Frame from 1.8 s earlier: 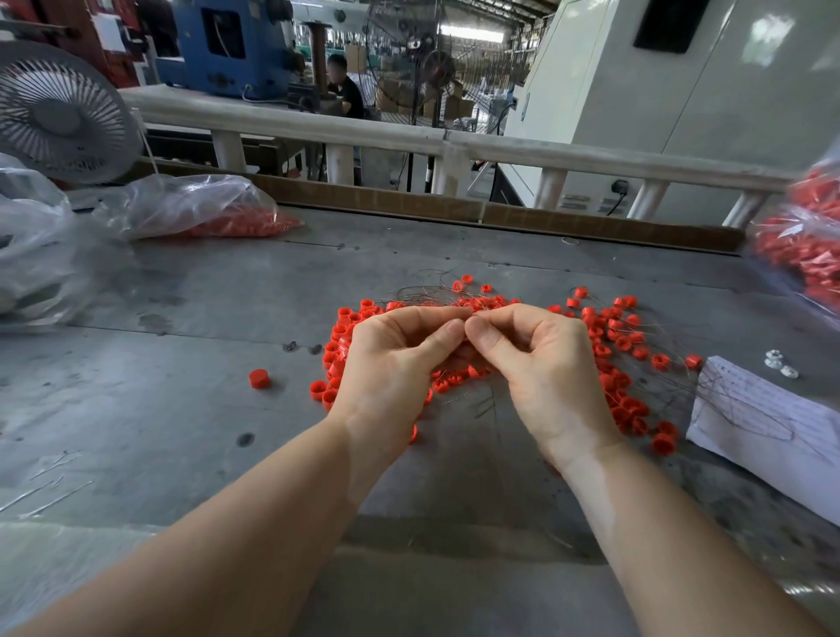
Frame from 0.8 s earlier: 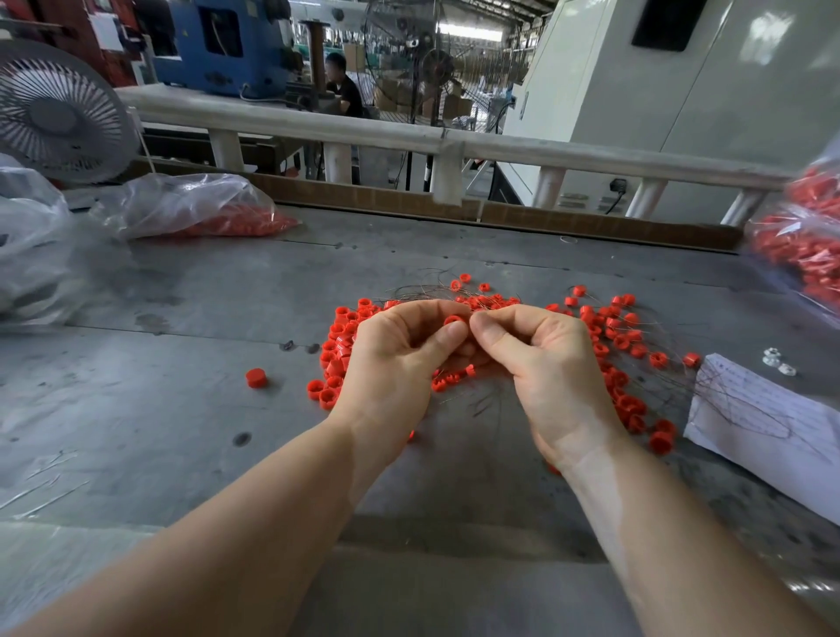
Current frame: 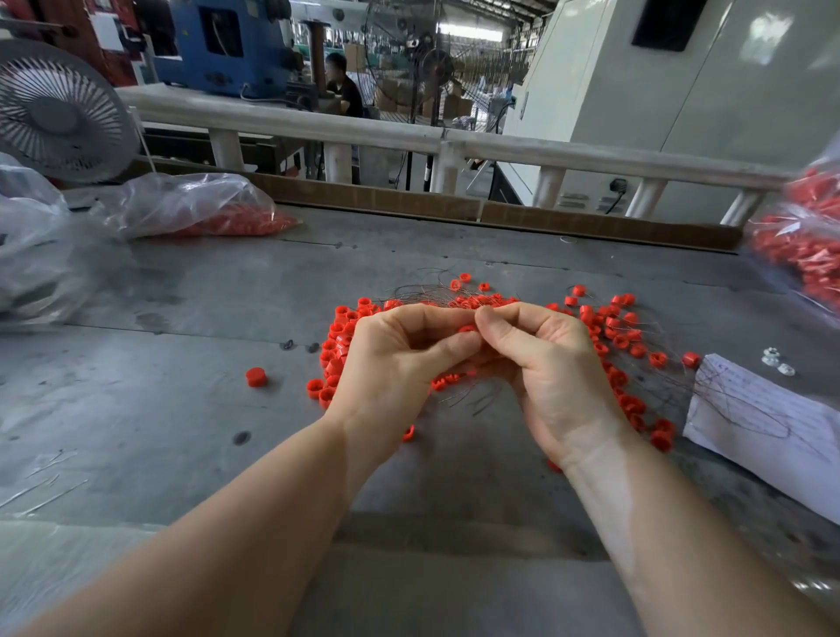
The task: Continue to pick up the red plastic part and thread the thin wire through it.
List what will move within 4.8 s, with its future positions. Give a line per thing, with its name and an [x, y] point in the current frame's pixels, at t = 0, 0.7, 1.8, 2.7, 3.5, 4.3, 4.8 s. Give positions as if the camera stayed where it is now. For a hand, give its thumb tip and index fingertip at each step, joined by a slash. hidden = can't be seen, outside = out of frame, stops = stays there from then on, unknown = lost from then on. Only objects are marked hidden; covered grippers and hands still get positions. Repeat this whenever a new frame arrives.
red plastic cap: [467, 330] [465, 311] [467, 338] [476, 309] [481, 315] [462, 313] [467, 320]
thin metal wire: hidden [451, 416] hidden [547, 281] [538, 263] [487, 315] [484, 316]
left hand: [482, 338]/[485, 321] [460, 317]/[494, 298] [492, 351]/[492, 332] [472, 323]/[481, 306] [475, 323]/[482, 311] [464, 327]/[470, 300] [469, 339]/[471, 304]
right hand: [475, 317]/[461, 325] [488, 306]/[474, 304] [471, 335]/[459, 332] [468, 316]/[471, 298] [469, 319]/[478, 311] [491, 309]/[483, 290] [484, 313]/[473, 303]

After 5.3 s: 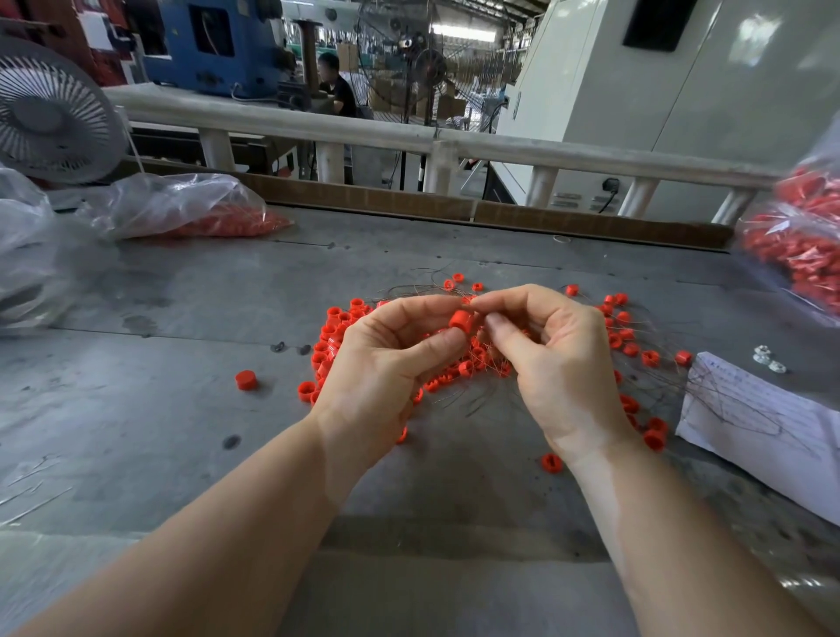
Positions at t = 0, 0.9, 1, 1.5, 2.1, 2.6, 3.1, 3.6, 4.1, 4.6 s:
red plastic cap: [462, 323] hidden hidden hidden [489, 338] [487, 327] [476, 324] [478, 323] [455, 316] [451, 317]
thin metal wire: [480, 318] [573, 475] [594, 513] [585, 483] [598, 504] [602, 485] [502, 407] [498, 405] [494, 402] [490, 395]
left hand: [465, 342]/[472, 312] [479, 347]/[482, 327] [481, 351]/[481, 336] [473, 338]/[482, 309] [495, 352]/[502, 313] [483, 340]/[488, 308] [492, 340]/[491, 310] [498, 335]/[497, 301] [475, 322]/[479, 316] [470, 329]/[485, 331]
right hand: [482, 312]/[466, 306] [456, 322]/[447, 339] [457, 329]/[449, 345] [480, 316]/[482, 343] [491, 296]/[472, 351] [491, 287]/[453, 339] [484, 310]/[461, 317] [489, 303]/[469, 307] [480, 302]/[456, 320] [452, 321]/[432, 334]

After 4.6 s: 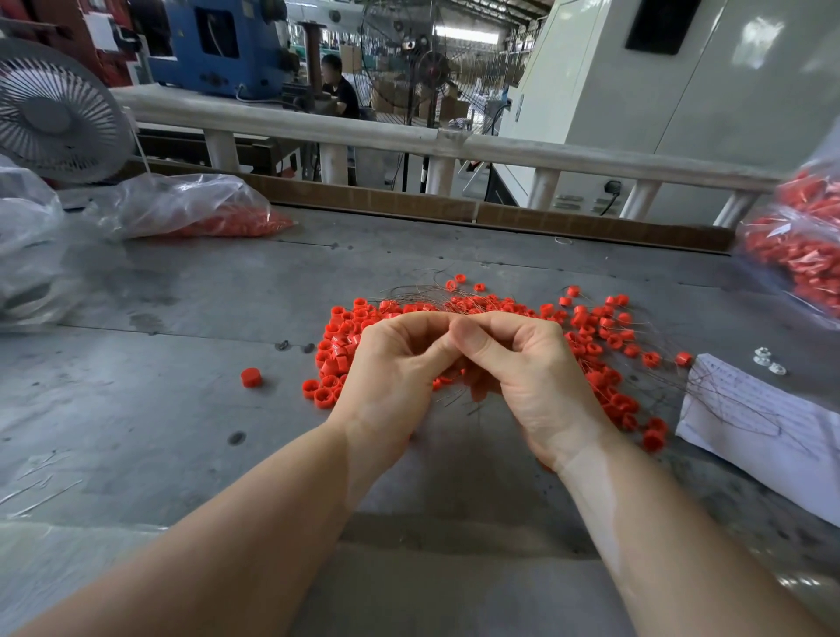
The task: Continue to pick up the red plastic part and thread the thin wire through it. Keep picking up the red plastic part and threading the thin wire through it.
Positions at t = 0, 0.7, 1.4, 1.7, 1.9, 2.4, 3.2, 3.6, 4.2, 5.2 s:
red plastic cap: [451, 316] [445, 318] [463, 307] [466, 306] [467, 306] hidden hidden [459, 320] hidden hidden
thin metal wire: [489, 393] [484, 383] [518, 415] hidden hidden hidden [446, 335] [492, 326] [635, 326] hidden
left hand: [470, 328]/[486, 330] [443, 309]/[471, 307] [451, 311]/[489, 298] [457, 317]/[493, 292] [458, 316]/[496, 292] [462, 315]/[482, 315] [443, 303]/[443, 336] [445, 304]/[459, 322] [440, 294]/[456, 319] [437, 370]/[431, 363]
right hand: [452, 320]/[433, 332] [434, 343]/[431, 313] [469, 306]/[467, 282] [476, 301]/[469, 275] [478, 300]/[471, 278] [459, 312]/[457, 303] [447, 339]/[447, 346] [506, 319]/[501, 327] [661, 316]/[652, 321] [550, 339]/[543, 329]

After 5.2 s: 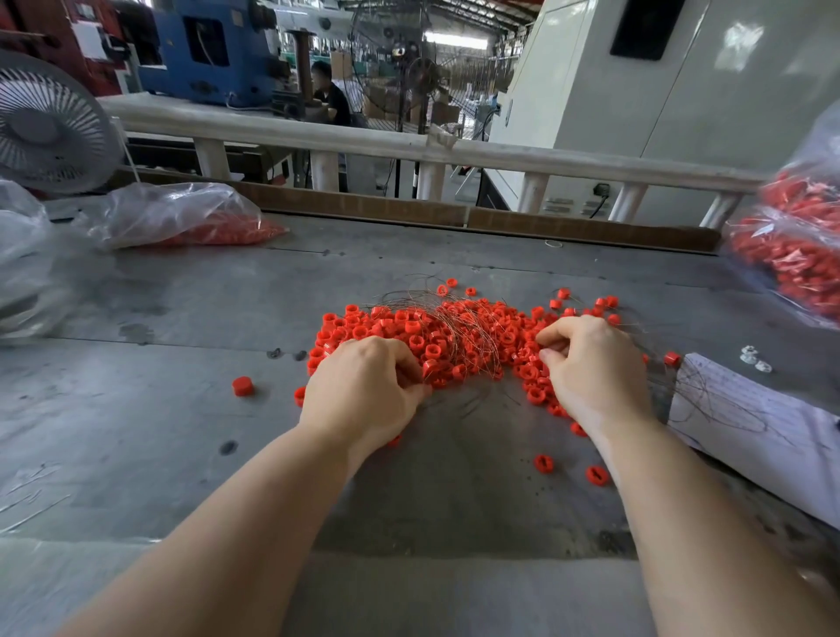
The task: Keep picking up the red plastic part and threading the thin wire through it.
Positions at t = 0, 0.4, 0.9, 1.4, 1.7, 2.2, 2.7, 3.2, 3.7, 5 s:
red plastic cap: hidden hidden hidden hidden hidden hidden hidden hidden [454, 374] [464, 390]
left hand: [432, 376]/[426, 370] [435, 371]/[426, 347] [434, 370]/[429, 356] [449, 345]/[448, 343] [447, 337]/[456, 340] [433, 320]/[440, 321] [430, 319]/[443, 317] [422, 325]/[430, 324] [435, 339]/[437, 339] [434, 337]/[433, 332]
right hand: [543, 342]/[536, 333] [515, 343]/[510, 333] [482, 368]/[489, 375] [505, 318]/[501, 324] [455, 351]/[451, 344] [474, 355]/[469, 357] [480, 356]/[472, 360] [512, 340]/[504, 345] [508, 344]/[495, 347] [524, 301]/[516, 302]

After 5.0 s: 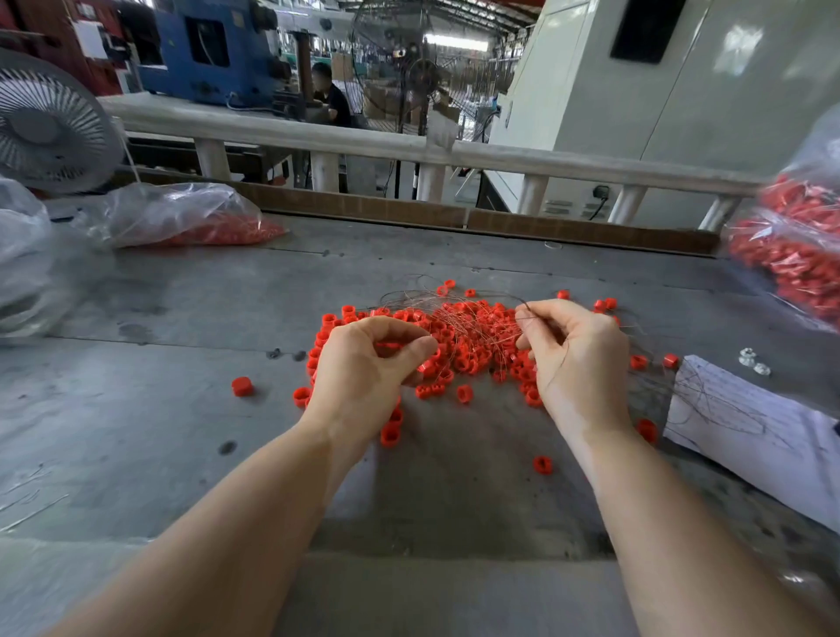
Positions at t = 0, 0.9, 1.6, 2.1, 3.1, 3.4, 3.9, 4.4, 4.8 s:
thin metal wire: hidden hidden hidden hidden [462, 330] [469, 316] [524, 279] [488, 300] [478, 309]
red plastic cap: [463, 394] [493, 431] [504, 445] [529, 472] [513, 458] stops
left hand: [434, 340]/[432, 336] [443, 332]/[442, 334] [441, 332]/[440, 331] [443, 336]/[442, 335] [425, 342]/[436, 326] [429, 343]/[443, 318] [441, 342]/[456, 317] [443, 342]/[460, 311] [446, 341]/[459, 310]
right hand: [523, 305]/[515, 306] [529, 314]/[520, 326] [527, 297]/[515, 257] [533, 345]/[485, 301] [477, 327]/[473, 333] [478, 316]/[471, 318] [540, 279]/[522, 276] [503, 298]/[487, 295] [490, 305]/[475, 305]

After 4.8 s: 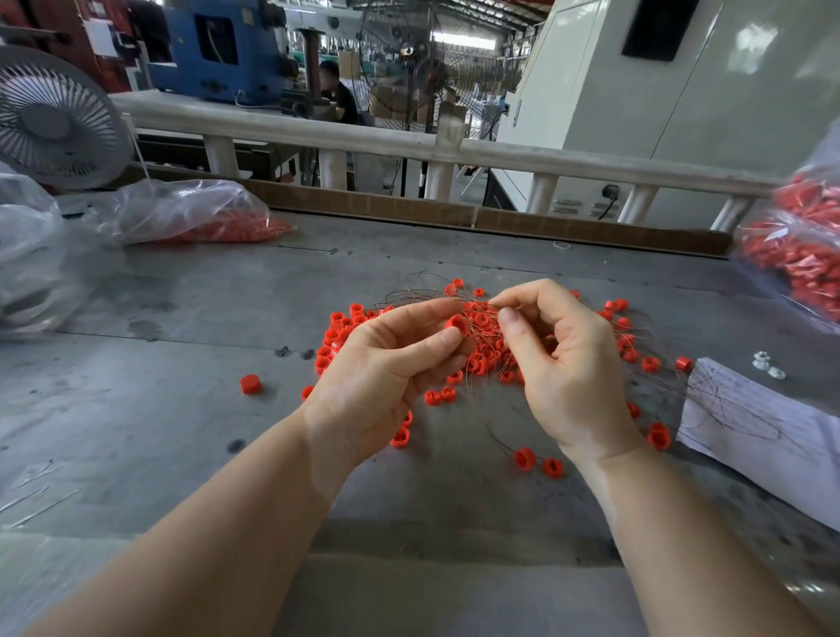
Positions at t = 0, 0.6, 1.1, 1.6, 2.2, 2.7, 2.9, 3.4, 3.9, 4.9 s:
thin metal wire: [490, 309] [479, 326] [478, 329] [479, 327] [476, 328] [479, 330] [481, 330] [482, 329] [482, 328] [469, 362]
red plastic cap: [525, 460] [526, 477] [513, 500] [488, 535] [500, 518] [498, 526] [494, 533] stops
right hand: [501, 305]/[486, 305] [479, 324]/[475, 330] [481, 326]/[476, 337] [483, 325]/[477, 335] [477, 328]/[472, 336] [479, 330]/[475, 338] [481, 330]/[477, 338] [482, 328]/[478, 334] [483, 327]/[482, 338] [469, 334]/[473, 342]

